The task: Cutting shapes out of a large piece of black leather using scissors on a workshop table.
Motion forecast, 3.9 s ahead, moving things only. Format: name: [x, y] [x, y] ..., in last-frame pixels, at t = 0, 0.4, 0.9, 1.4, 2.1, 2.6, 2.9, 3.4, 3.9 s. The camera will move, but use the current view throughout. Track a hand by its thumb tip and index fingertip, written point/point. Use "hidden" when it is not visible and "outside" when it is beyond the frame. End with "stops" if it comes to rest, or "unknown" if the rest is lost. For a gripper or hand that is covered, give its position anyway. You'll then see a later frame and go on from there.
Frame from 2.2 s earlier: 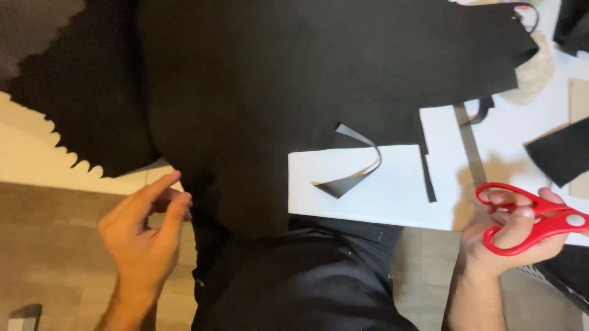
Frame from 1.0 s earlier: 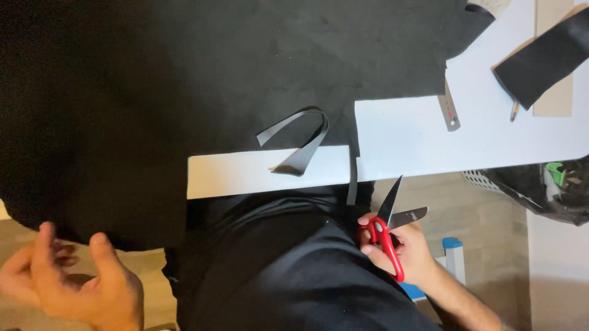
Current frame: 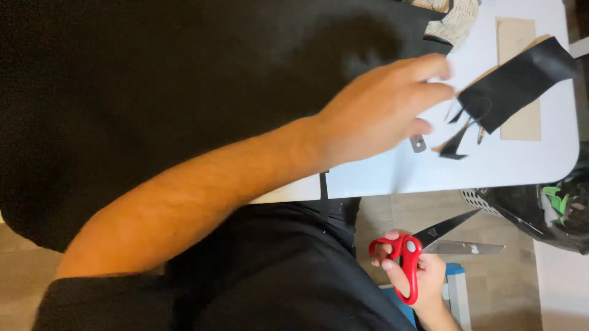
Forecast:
red-handled scissors: [414, 248] [350, 245] [331, 216] [331, 198] [328, 194] [320, 176] [321, 174] stops
large black leather hide: [202, 92] [202, 92] [238, 77] [237, 66] [267, 44] [265, 48] [270, 52] stops
left hand: [416, 132]/[440, 101] [280, 156]/[275, 147] [288, 149]/[292, 144] [263, 141]/[283, 126] [304, 119]/[295, 115] [287, 125]/[303, 126] [287, 127]/[303, 127] [284, 117]/[299, 121] [283, 120]/[300, 123]
right hand: [382, 260]/[383, 239] [349, 274]/[340, 267] [321, 238]/[317, 234] [320, 216]/[316, 214] [317, 209]/[313, 204] [308, 186]/[306, 188] [307, 185]/[305, 186] [304, 182]/[304, 185] [304, 177]/[303, 183]

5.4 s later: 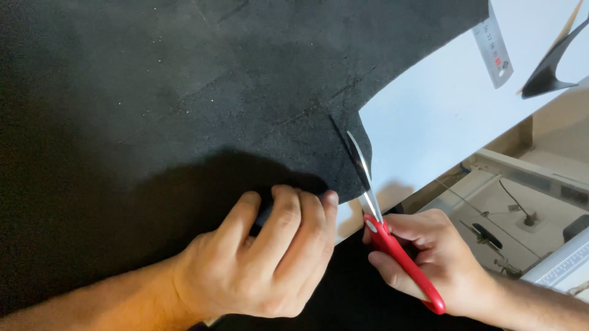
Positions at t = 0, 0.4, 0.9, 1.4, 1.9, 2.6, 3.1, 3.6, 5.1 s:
red-handled scissors: [375, 227] [378, 228] [374, 216] [371, 218] [371, 202] [369, 203] [368, 195] [367, 193] [395, 210]
large black leather hide: [221, 129] [219, 126] [213, 127] [215, 122] [204, 115] [208, 114] [209, 110] [204, 108] [199, 101]
left hand: [327, 222]/[327, 197] [326, 211]/[313, 208] [330, 211]/[306, 217] [329, 210]/[302, 219] [327, 217]/[306, 221] [324, 215]/[301, 222] [327, 218]/[299, 233] stops
right hand: [368, 255]/[371, 254] [373, 267]/[365, 252] [364, 252]/[365, 247] [363, 249]/[367, 247] [364, 246]/[361, 235] [361, 234]/[365, 235] [363, 237]/[361, 232] [361, 228]/[359, 223] [401, 254]/[390, 243]

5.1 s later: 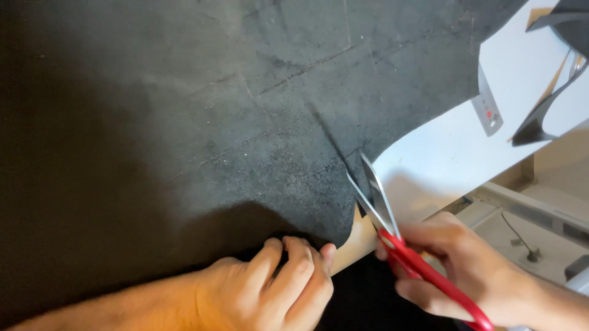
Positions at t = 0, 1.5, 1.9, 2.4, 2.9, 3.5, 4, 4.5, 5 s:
red-handled scissors: [392, 243] [487, 123] [465, 108] [472, 113] [423, 126] [405, 124] [412, 120] [409, 127] [411, 127]
large black leather hide: [225, 143] [213, 163] [195, 205] [209, 193] [215, 156] [214, 157] [218, 160] [218, 170] [212, 174]
left hand: [330, 247]/[305, 259] outside [308, 278]/[306, 255] [349, 265]/[276, 214] [355, 233]/[346, 199] [353, 228]/[338, 200] [350, 224]/[339, 198] [346, 229]/[339, 200] [345, 228]/[338, 202]
right hand: [397, 285]/[387, 274] [512, 162]/[476, 153] [506, 132]/[458, 126] [518, 138]/[476, 130] [466, 155]/[462, 141] [444, 149]/[430, 135] [442, 152]/[450, 128] [440, 159]/[443, 140] [446, 150]/[431, 148]

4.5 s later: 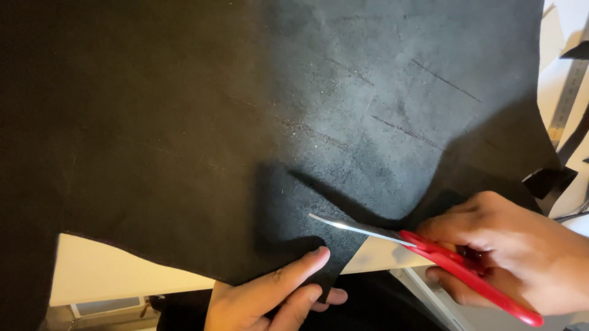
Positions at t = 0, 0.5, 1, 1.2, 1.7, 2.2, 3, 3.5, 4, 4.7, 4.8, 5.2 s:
red-handled scissors: [412, 243] [409, 243] [400, 235] [400, 237] [400, 240] [391, 227] [391, 227] [395, 228] [379, 220] [381, 224] [387, 226] [368, 216]
large black leather hide: [267, 136] [258, 134] [249, 128] [249, 130] [248, 130] [239, 128] [235, 126] [227, 125] [227, 130] [226, 129] [226, 130] [220, 132]
left hand: [309, 279]/[330, 251] [308, 277]/[329, 252] [318, 281]/[331, 254] [317, 283]/[333, 252] [316, 283]/[333, 257] [324, 283]/[337, 255] [324, 289]/[336, 250] [285, 272]/[291, 232] [289, 274]/[295, 237] [293, 275]/[297, 237] stops
right hand: [423, 286]/[423, 272] [422, 282]/[410, 270] [422, 275]/[413, 264] [407, 276]/[421, 257] [408, 275]/[405, 273] [427, 264]/[427, 263] [404, 259]/[429, 262] [421, 259]/[410, 263] [403, 253]/[417, 256] [388, 260]/[388, 257] [409, 260]/[388, 262] [412, 250]/[393, 258]

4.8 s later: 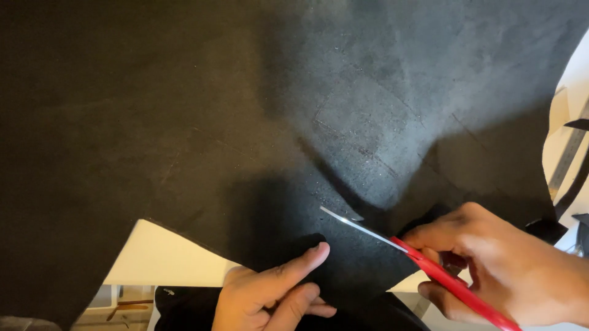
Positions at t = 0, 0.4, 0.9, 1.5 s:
red-handled scissors: [405, 248] [388, 237] [391, 238] [396, 242]
right hand: [423, 282]/[403, 281] [427, 273]/[411, 277] [399, 277]/[414, 276] [402, 278]/[408, 279]

